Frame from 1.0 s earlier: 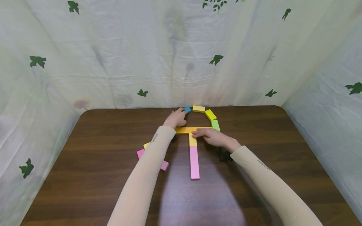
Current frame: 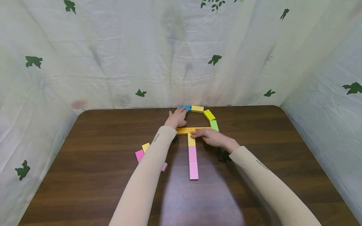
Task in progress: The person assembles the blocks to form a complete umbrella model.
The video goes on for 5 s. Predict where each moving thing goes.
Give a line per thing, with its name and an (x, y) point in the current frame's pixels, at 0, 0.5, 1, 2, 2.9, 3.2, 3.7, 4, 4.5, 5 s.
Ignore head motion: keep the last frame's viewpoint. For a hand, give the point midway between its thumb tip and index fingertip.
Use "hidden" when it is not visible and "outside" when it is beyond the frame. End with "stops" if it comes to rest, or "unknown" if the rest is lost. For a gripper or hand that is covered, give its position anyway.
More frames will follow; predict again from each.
pale yellow rectangular block: (146, 147) (146, 147) (146, 147) (146, 147) (146, 147) (148, 153) (149, 151) (152, 146) (153, 146) (154, 143)

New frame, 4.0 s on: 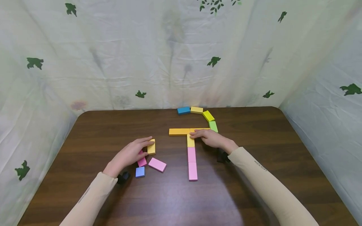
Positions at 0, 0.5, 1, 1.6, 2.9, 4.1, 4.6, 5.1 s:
pale yellow rectangular block: (151, 146) (152, 145) (153, 142) (159, 130) (168, 120) (173, 115) stops
left hand: (145, 148) (150, 147) (150, 143) (155, 130) (163, 121) (166, 122) (167, 121) (163, 120)

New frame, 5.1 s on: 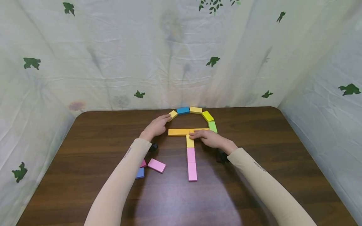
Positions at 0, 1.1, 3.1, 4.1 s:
light pink rectangular block: (157, 165) (157, 165) (158, 152) (156, 146)
left hand: (162, 120) (153, 147) (156, 151) (154, 144)

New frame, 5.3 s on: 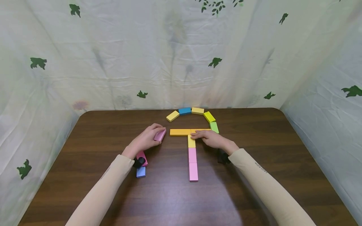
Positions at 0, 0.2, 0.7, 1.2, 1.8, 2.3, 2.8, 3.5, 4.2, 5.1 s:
light pink rectangular block: (160, 135) (161, 133) (164, 128) (166, 127) stops
left hand: (158, 135) (159, 133) (163, 127) (164, 127) unknown

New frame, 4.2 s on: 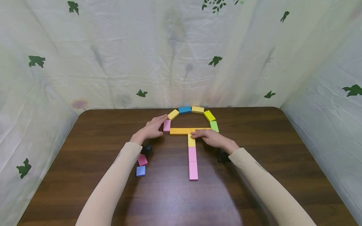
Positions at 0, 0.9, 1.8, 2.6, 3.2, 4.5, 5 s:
hot pink rectangular block: (143, 159) (143, 159) (142, 158) (155, 162) (179, 185) (185, 189) (186, 189)
left hand: (160, 125) (144, 149) (138, 157) (150, 161) (173, 185) (180, 190) (181, 191)

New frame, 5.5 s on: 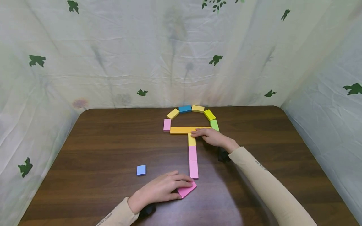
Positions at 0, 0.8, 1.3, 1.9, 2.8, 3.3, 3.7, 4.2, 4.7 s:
left hand: (183, 190) (168, 149) (163, 134) (163, 134) stops

